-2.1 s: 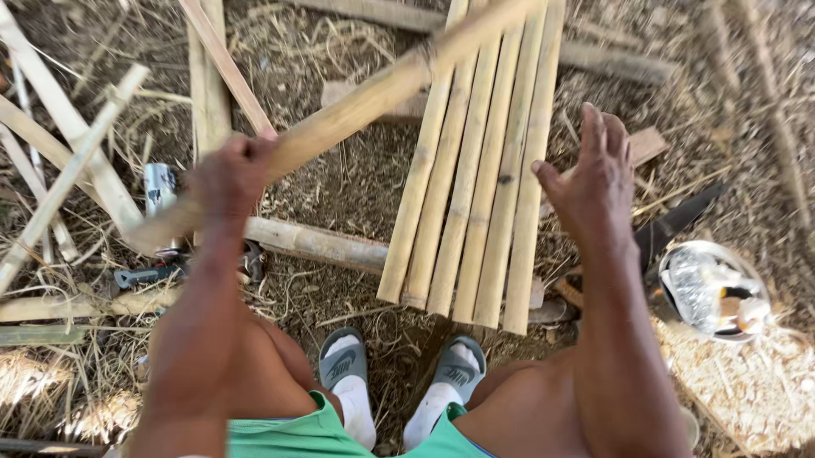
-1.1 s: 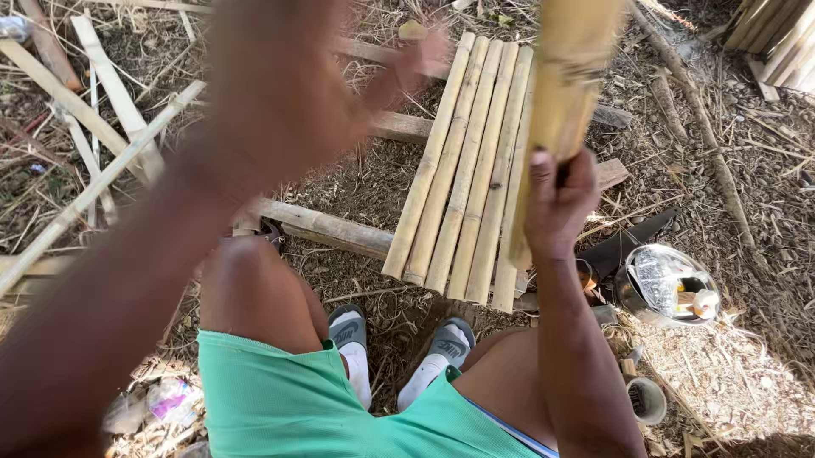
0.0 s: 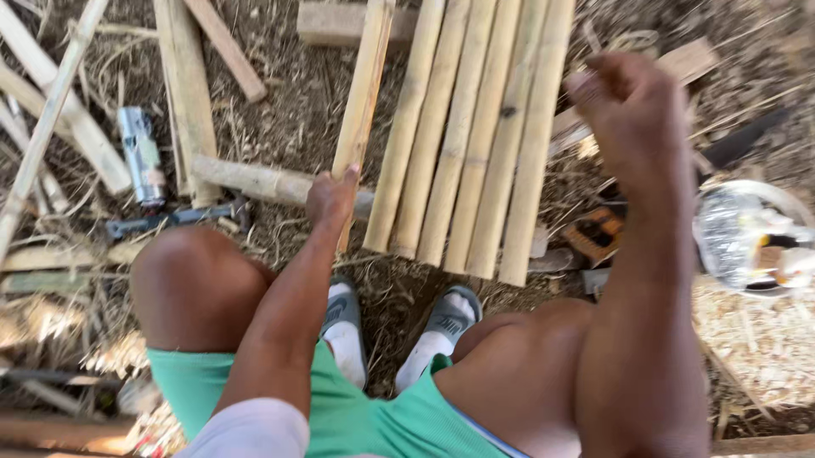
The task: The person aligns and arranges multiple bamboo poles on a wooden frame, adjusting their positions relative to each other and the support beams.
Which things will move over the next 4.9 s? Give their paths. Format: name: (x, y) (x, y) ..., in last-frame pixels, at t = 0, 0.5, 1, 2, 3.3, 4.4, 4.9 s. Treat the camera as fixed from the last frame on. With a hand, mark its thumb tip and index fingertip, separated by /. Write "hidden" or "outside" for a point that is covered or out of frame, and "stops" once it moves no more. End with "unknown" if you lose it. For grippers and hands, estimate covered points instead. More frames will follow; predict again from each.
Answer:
split bamboo slat with brown streak: (365, 83) (381, 116) (375, 134) (373, 158) stops
left hand: (356, 163)/(330, 177) (370, 185)/(346, 176) (358, 223)/(356, 227) (383, 233)/(386, 236) (428, 252)/(432, 255) (449, 260)/(456, 267) (466, 262)/(472, 273)
right hand: (578, 79)/(591, 63) (541, 92)/(545, 75) (561, 87)/(560, 80) (572, 93)/(568, 93) (554, 101)/(559, 99) unknown

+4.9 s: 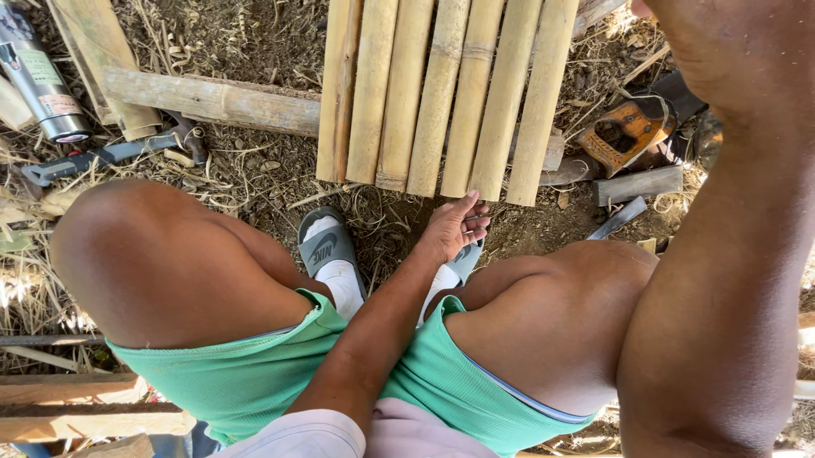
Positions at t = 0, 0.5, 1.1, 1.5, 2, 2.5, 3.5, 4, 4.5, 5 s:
plain bamboo slat: (544, 83) (544, 83) (544, 83) (544, 83) (544, 83) outside (607, 34) (601, 45) (589, 45) (589, 45)
bamboo slat with dark knot: (508, 83) (508, 83) (508, 83) (508, 83) (508, 83) (508, 83) (508, 83) (508, 83) outside outside
left hand: (471, 194)/(479, 205) (479, 200)/(483, 220) (474, 114)/(474, 122) (302, 52)/(281, 40) (447, 74)/(447, 2) (468, 94)/(463, 27) (466, 107)/(458, 43) (464, 107)/(454, 45) stops

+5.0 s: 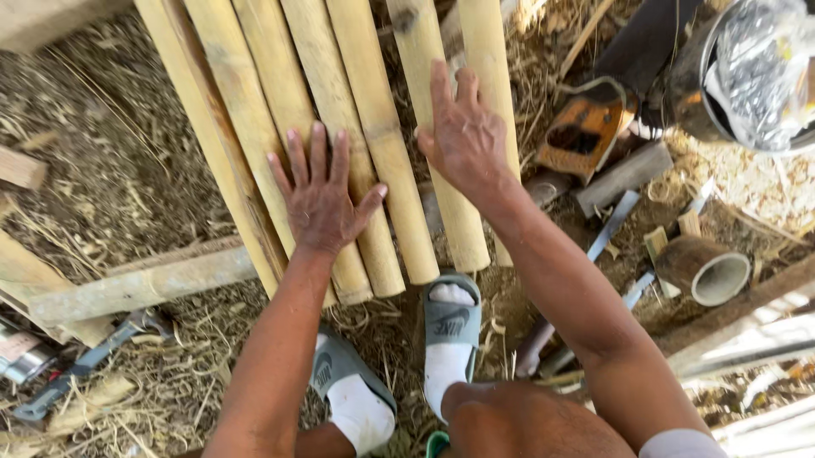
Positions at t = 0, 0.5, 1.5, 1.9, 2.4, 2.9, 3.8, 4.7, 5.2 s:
plain bamboo slat: (488, 70) (488, 70) (490, 67) (495, 84) (483, 94) (474, 116) stops
bamboo slat with dark knot: (424, 70) (419, 33) (428, 117) stops
bamboo slat with ringed node: (371, 89) (371, 89) (371, 89) (371, 89) (371, 89) (371, 89) (360, 104) (374, 117) (372, 115)
left hand: (386, 187)/(341, 129) (384, 190)/(342, 133) (434, 207)/(398, 137) (479, 235)/(477, 155) (477, 238)/(496, 161) (475, 237)/(499, 162) (397, 160)/(381, 116) (392, 108)/(343, 102) (392, 114)/(340, 103)
right hand: (423, 132)/(444, 55) (417, 102)/(440, 31) (503, 58)/(518, 29) (509, 63)/(516, 33) (500, 70)/(504, 40) (552, 133)/(574, 103) (427, 294)/(416, 290) (449, 295)/(433, 302) (443, 294)/(429, 296)

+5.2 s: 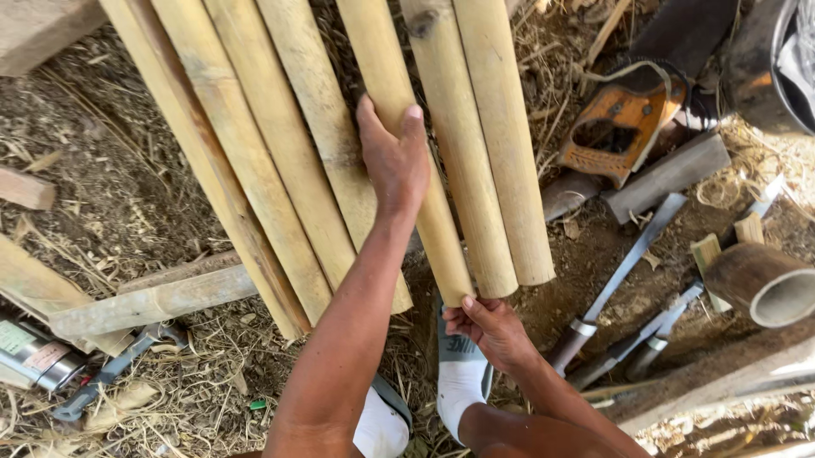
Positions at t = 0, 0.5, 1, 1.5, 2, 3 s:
bamboo slat with ringed node: (395, 108) (402, 112) (404, 113) (404, 115) (406, 106) (427, 96)
left hand: (416, 107)/(362, 95) (419, 107)/(372, 89) (424, 107)/(374, 89) (431, 117)/(366, 93) (442, 136)/(402, 114) (560, 223)/(562, 172)
right hand: (468, 298)/(453, 299) (467, 300)/(453, 299) (468, 299)/(455, 294) (486, 290)/(472, 283) (478, 285)/(467, 284) (560, 270)/(552, 259)

